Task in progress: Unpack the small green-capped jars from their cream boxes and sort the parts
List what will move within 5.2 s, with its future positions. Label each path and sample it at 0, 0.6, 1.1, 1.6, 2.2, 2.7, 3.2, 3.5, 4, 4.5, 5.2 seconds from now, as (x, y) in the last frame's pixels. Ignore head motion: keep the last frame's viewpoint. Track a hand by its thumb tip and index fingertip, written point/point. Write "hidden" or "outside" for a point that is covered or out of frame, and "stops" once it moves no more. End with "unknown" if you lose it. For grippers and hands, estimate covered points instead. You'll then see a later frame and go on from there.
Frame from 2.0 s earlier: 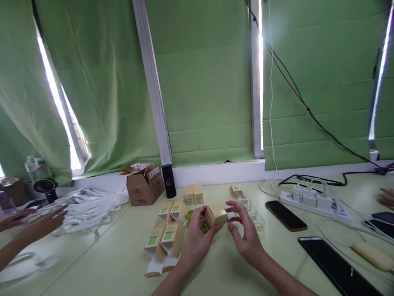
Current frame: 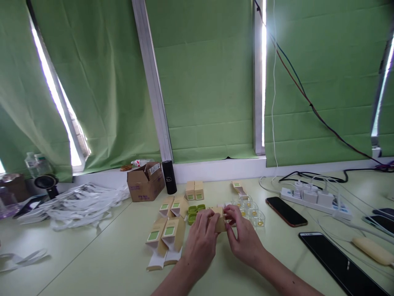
cream carton with green label: (219, 220) (220, 220) (220, 219) (219, 220) (218, 219) (214, 218) (215, 219) (214, 218) (214, 216) (218, 217) (204, 212)
green cap with gold loop: hidden hidden hidden hidden (215, 219) (215, 218) (220, 217) (223, 217) (230, 213) (226, 246) (231, 244)
clear square jar: hidden hidden hidden hidden hidden hidden hidden hidden (223, 217) (225, 256) (225, 248)
left hand: (212, 230)/(220, 215) (213, 231)/(219, 214) (211, 231)/(216, 212) (214, 231)/(218, 213) (214, 231)/(215, 207) (211, 228)/(212, 205) (213, 231)/(223, 213) (209, 227)/(217, 208) (208, 225)/(215, 207) (214, 229)/(225, 214) (197, 220)/(205, 200)
right hand: (227, 225)/(223, 211) (227, 224)/(224, 211) (234, 217)/(229, 208) (234, 211)/(231, 202) (240, 217)/(226, 208) (232, 218)/(226, 217) (223, 220)/(223, 225) (227, 213)/(227, 217) (234, 206)/(235, 211) (219, 229)/(226, 232) (233, 232)/(231, 235)

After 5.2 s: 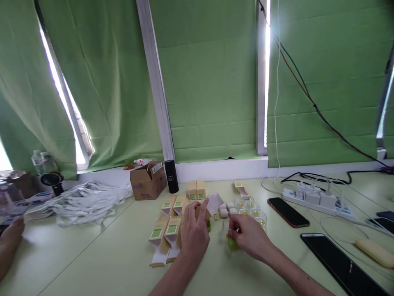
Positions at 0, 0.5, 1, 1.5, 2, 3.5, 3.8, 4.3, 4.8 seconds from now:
cream carton with green label: (206, 210) (207, 211) (206, 211) (206, 210) (213, 210) (221, 206) stops
green cap with gold loop: (233, 243) (232, 229) (227, 228) (226, 237) (229, 241) stops
left hand: (200, 219)/(207, 200) (202, 221)/(207, 199) (202, 220)/(205, 198) (204, 219)/(205, 198) (211, 214)/(204, 198) (219, 221)/(215, 202) (218, 220)/(214, 203) (217, 221)/(214, 205) (216, 229)/(214, 204)
right hand: (235, 232)/(233, 234) (228, 218)/(230, 222) (226, 218)/(223, 223) (228, 228)/(223, 231) (227, 223)/(224, 224) (226, 213)/(225, 208) (225, 215)/(225, 209) (223, 219)/(223, 209) (226, 214)/(224, 210)

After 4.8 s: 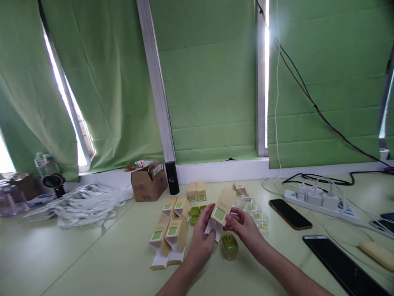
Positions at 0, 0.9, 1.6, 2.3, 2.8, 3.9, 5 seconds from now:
cream carton with green label: (223, 207) (224, 209) (226, 213) (220, 215) (220, 220) hidden hidden
left hand: (217, 231)/(215, 206) (219, 222)/(213, 205) (204, 211)/(209, 206) (215, 215)/(214, 213) (204, 221)/(213, 219) unknown

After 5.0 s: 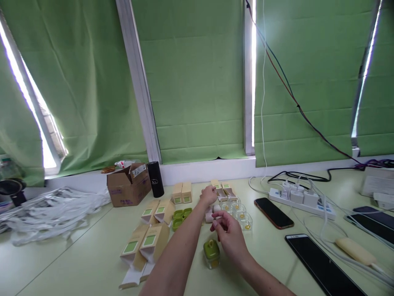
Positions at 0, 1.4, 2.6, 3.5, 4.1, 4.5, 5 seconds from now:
green cap with gold loop: (211, 249) (208, 241) (202, 224) (203, 228) (190, 217) stops
clear square jar: (212, 261) (208, 254) (210, 224) (211, 227) (209, 221) (219, 203) (233, 219)
small white inner bottle: hidden hidden (209, 224) (201, 221) (197, 219) stops
right hand: (211, 218)/(211, 218) (215, 256)/(206, 236) (206, 233)/(211, 211) (213, 236)/(204, 220) (216, 231)/(211, 213) (223, 210)/(222, 210) (240, 220)/(234, 224)

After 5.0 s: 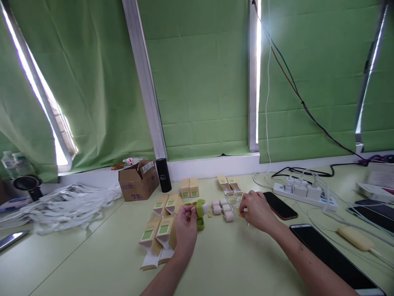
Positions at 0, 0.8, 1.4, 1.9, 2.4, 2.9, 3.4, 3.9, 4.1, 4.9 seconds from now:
green cap with gold loop: (200, 208) (202, 209) (205, 212) (214, 212) (219, 208) (212, 214) stops
small white inner bottle: (206, 209) (208, 209) (211, 213) (219, 211) (225, 209) (218, 215) (217, 216) (216, 217) (216, 217) (219, 213)
left hand: (198, 206)/(196, 209) (199, 207)/(197, 211) (204, 209)/(201, 215) (203, 208)/(205, 216) (205, 209)/(204, 209) (213, 217)/(212, 207) (214, 219)/(214, 210) stops
right hand: (246, 211)/(241, 215) (248, 216)/(243, 218) (224, 218)/(213, 207) (220, 215)/(216, 206) (223, 207)/(220, 206) (219, 221)/(214, 211) (220, 221)/(213, 212) (220, 221)/(212, 211) (221, 222)/(212, 211) (221, 215)/(217, 208)

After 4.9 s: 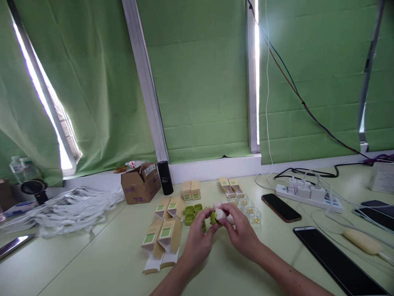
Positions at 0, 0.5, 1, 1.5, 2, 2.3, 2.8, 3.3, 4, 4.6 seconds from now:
green cap with gold loop: (214, 218) (211, 214) (206, 210) (204, 209) (206, 210) (206, 210) (207, 210) (208, 211) (214, 215) (220, 220)
small white inner bottle: (220, 215) (233, 201) (231, 205) (223, 214) (220, 219) (220, 219) (220, 220) (221, 219) (222, 221) hidden
left hand: (217, 223)/(215, 211) (211, 218)/(208, 206) (206, 214)/(202, 204) (204, 213)/(199, 203) (205, 214)/(201, 204) (205, 214)/(201, 204) (206, 216)/(202, 205) (208, 217)/(204, 205) (215, 221)/(213, 219) (213, 219)/(212, 210)
right hand: (222, 217)/(219, 211) (238, 198)/(229, 202) (228, 208)/(228, 198) (228, 217)/(220, 210) (225, 222)/(217, 219) (226, 224)/(217, 218) (226, 224)/(219, 219) (229, 225)/(218, 214) (218, 228)/(218, 210) (220, 227)/(220, 214)

